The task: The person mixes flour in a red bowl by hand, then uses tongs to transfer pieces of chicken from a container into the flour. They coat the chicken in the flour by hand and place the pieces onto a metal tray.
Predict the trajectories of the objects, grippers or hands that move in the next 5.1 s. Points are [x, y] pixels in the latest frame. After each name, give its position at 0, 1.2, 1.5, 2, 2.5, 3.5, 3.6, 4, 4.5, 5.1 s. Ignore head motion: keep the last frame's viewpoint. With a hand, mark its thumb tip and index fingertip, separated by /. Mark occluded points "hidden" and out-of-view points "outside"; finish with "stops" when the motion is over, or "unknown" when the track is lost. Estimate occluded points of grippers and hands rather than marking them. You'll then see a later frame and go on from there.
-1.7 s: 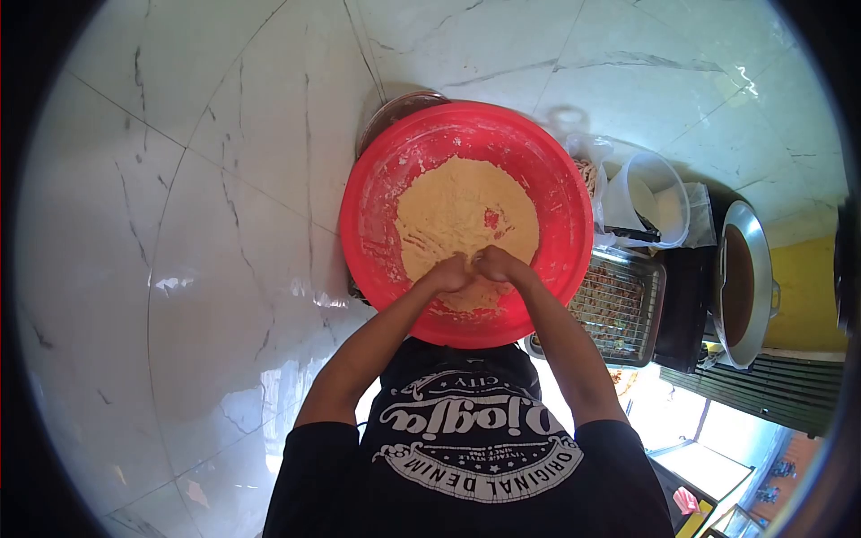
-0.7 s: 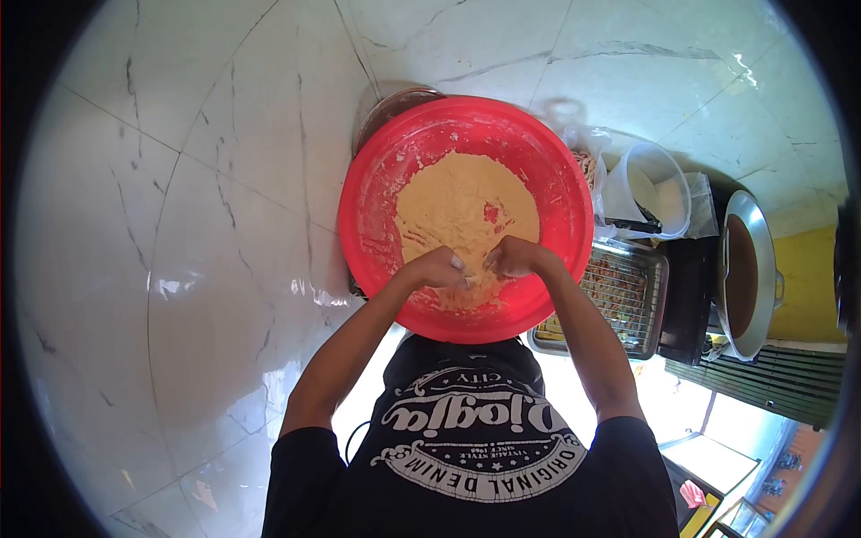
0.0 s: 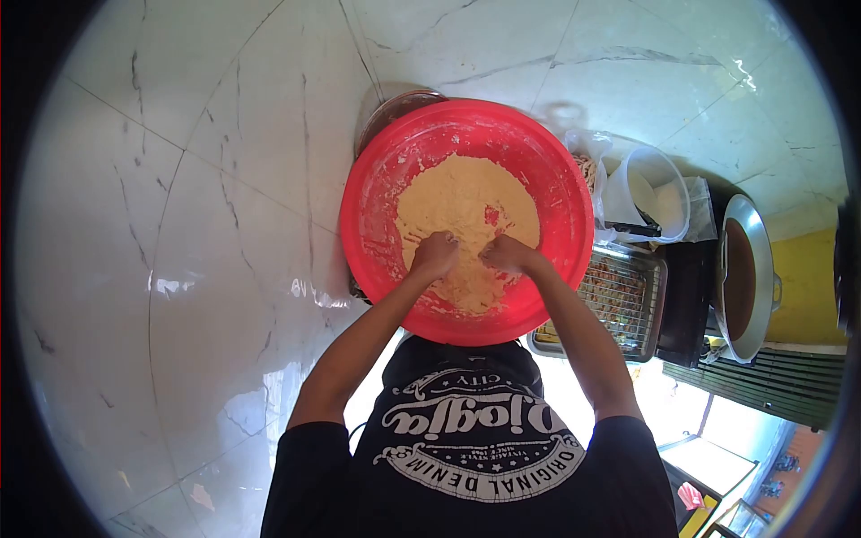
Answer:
left hand: [458, 237]/[450, 250] [465, 266]/[463, 260] [460, 265]/[468, 251] [460, 286]/[452, 278] [460, 240]/[435, 245] [469, 296]/[465, 282] [470, 289]/[464, 277] [458, 225]/[451, 225] [461, 221]/[438, 216] [464, 309]/[465, 280]
right hand: [481, 258]/[487, 262] [492, 281]/[499, 268] [496, 275]/[504, 268] [504, 275]/[516, 268] [479, 233]/[484, 238] [495, 270]/[503, 258] [490, 271]/[495, 262] [504, 220]/[504, 222] [495, 221]/[493, 228] [482, 284]/[494, 275]

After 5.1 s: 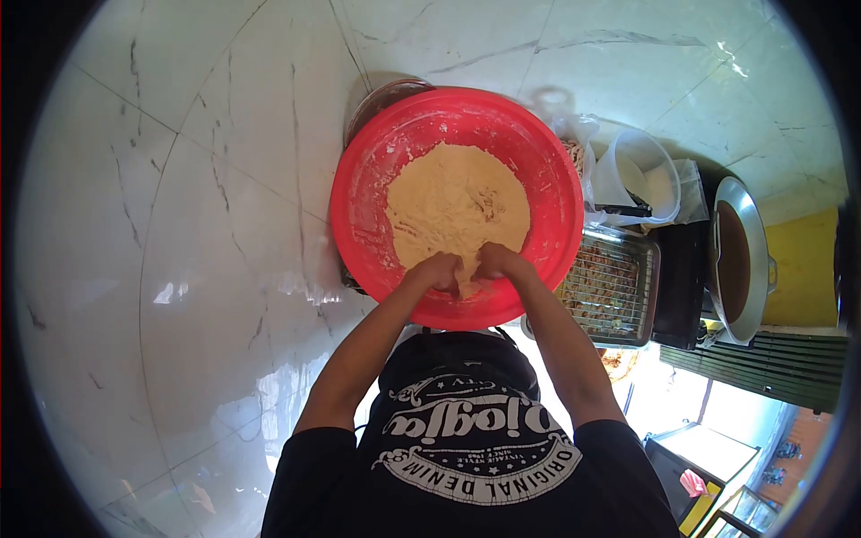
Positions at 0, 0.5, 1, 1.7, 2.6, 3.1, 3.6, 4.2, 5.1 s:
left hand: [457, 296]/[457, 267] [452, 267]/[444, 259] [439, 218]/[440, 226] [460, 216]/[449, 225] [445, 252]/[438, 249] [436, 225]/[421, 220] [448, 230]/[417, 226] [435, 268]/[428, 255] [445, 228]/[440, 226]
right hand: [474, 270]/[486, 262] [479, 256]/[494, 255] [491, 209]/[493, 217] [484, 218]/[481, 224] [478, 252]/[478, 246] [485, 219]/[493, 213] [481, 224]/[499, 225] [468, 280]/[474, 259] [484, 213]/[485, 220]

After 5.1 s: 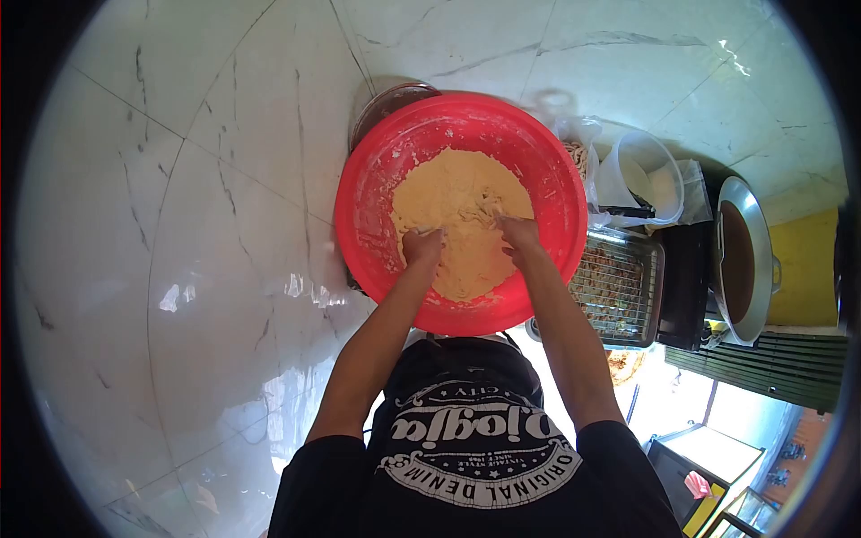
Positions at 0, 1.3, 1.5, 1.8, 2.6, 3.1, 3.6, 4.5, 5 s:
black tongs: [628, 211] [628, 211] [628, 211] [628, 211] [628, 211] [628, 211] [626, 211] [573, 207] [516, 231]
thin chicken strip: hidden hidden hidden hidden hidden [469, 223] [454, 222] [453, 215] [463, 229]
left hand: [451, 231]/[446, 230] [465, 299]/[461, 279] [456, 276]/[447, 264] [458, 248]/[452, 239] [460, 231]/[430, 221] [470, 230]/[463, 221] [457, 231]/[450, 221] [453, 222]/[451, 211] [452, 222]/[452, 207]
right hand: [489, 216]/[490, 223] [486, 284]/[484, 274] [487, 277]/[490, 264] [489, 246]/[496, 237] [474, 228]/[491, 225] [539, 189]/[546, 162] [616, 227]/[634, 201] [595, 235]/[590, 207] [541, 251]/[535, 229]

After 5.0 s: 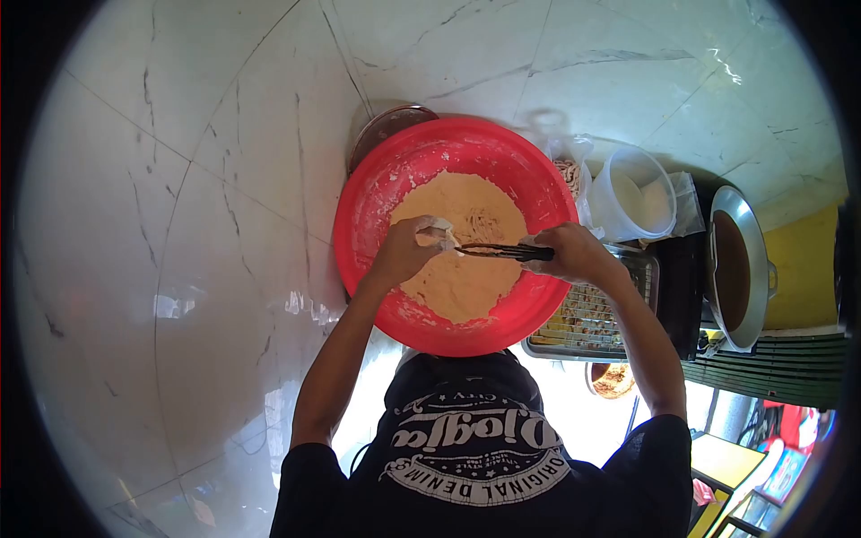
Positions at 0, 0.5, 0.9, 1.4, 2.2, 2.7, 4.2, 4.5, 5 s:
black tongs: [509, 252] [637, 189] [661, 185] [637, 211] [660, 189] [658, 192] [505, 259] [547, 239] [654, 192]
thin chicken strip: [457, 250] [586, 174] [633, 183] [631, 180] [629, 175] [630, 196] [446, 294] stops
thin chicken strip: hidden hidden hidden [458, 251] [424, 244] [427, 242] [454, 247] [501, 242] [630, 190]
left hand: [447, 244]/[447, 229] [467, 243]/[472, 239] [465, 236]/[470, 232] [461, 230]/[456, 221] [443, 258]/[435, 243] [436, 254]/[424, 248] [454, 255]/[457, 246] [461, 241]/[465, 228] [475, 238]/[476, 235]
right hand: [533, 270]/[528, 249] [662, 213]/[659, 192] [676, 201]/[682, 183] [646, 222]/[652, 205] [676, 205]/[681, 197] [676, 206]/[685, 192] [530, 276]/[531, 262] [576, 252]/[571, 236] [672, 203]/[676, 188]

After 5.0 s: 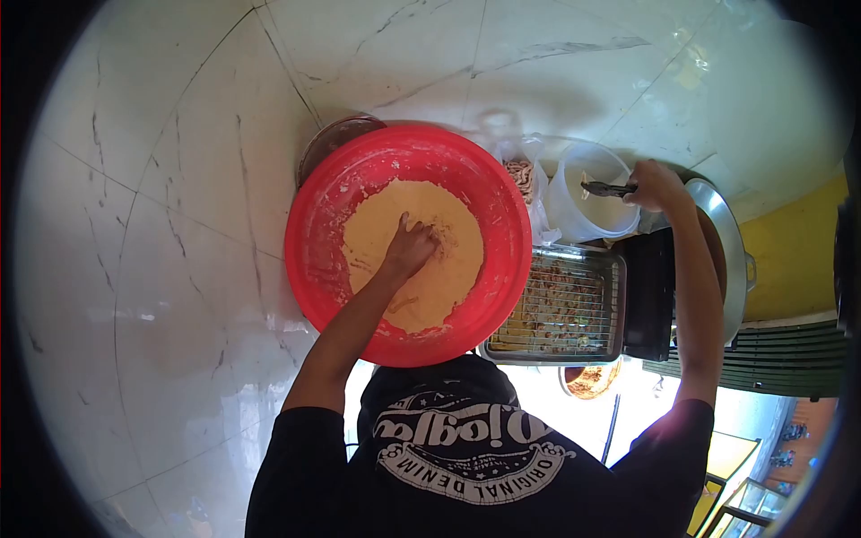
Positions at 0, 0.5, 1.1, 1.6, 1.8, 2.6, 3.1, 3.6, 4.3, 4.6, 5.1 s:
black tongs: [611, 190] [597, 211] [629, 169] [617, 194] [616, 199] [549, 199] [448, 280] [452, 260] [568, 182] [607, 188] [597, 209]
thin chicken strip: [585, 188] [590, 178] [595, 164] [589, 189] [588, 190] [497, 197] [414, 289] stops
thin chicken strip: hidden [415, 244] [387, 256] [388, 257] [388, 256] [376, 251] [389, 254] [407, 249] [519, 170] [578, 187] [578, 182]
left hand: [426, 246]/[428, 243] [416, 247]/[412, 242] [390, 258]/[387, 257] [388, 261]/[383, 257] [387, 263]/[383, 259] [376, 256]/[374, 257] [387, 266]/[383, 259] [402, 260]/[403, 245] [418, 253]/[423, 248] [425, 250]/[427, 246] [403, 247]/[401, 240]
right hand: [631, 199]/[636, 183] [606, 220]/[612, 204] [649, 190]/[654, 176] [635, 212]/[639, 208] [635, 208]/[638, 201] [577, 214]/[578, 202] [475, 293]/[477, 272] [477, 276]/[476, 255] [595, 199]/[598, 181] [626, 204]/[635, 186] [608, 220]/[616, 201]

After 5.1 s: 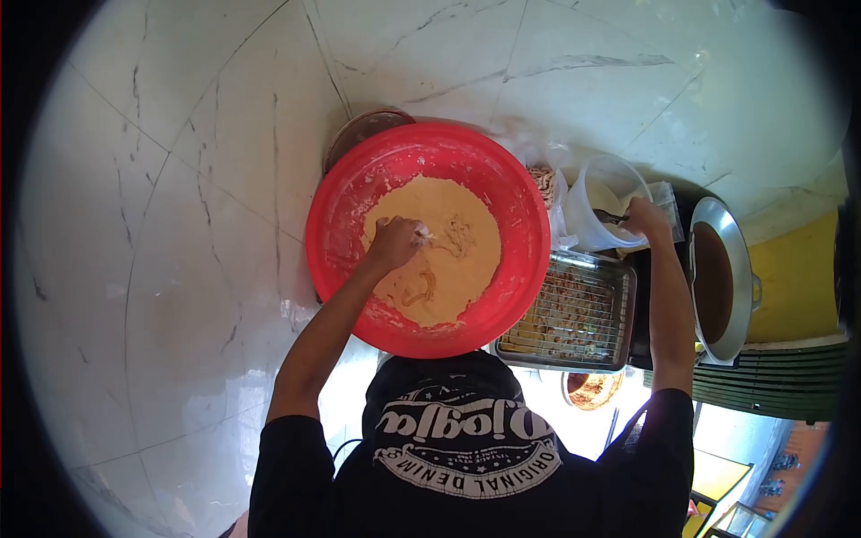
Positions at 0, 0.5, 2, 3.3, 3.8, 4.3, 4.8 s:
black tongs: [613, 219] [627, 192] [487, 265] [507, 244] [628, 199] [612, 219] [612, 222]
thin chicken strip: [597, 192] [597, 188] [428, 277] stops
thin chicken strip: [426, 237] [412, 235] [389, 245] [466, 230] [606, 189] hidden hidden
left hand: [424, 240]/[422, 234] [405, 241]/[403, 233] [385, 261]/[386, 250] [433, 232]/[435, 222] [441, 254]/[443, 250] [432, 231]/[433, 230] [440, 248]/[434, 220]
right hand: [623, 230]/[632, 212] [644, 210]/[651, 198] [513, 280]/[518, 267] [531, 263]/[529, 249] [643, 212]/[653, 198] [621, 230]/[631, 214] [618, 234]/[628, 218]

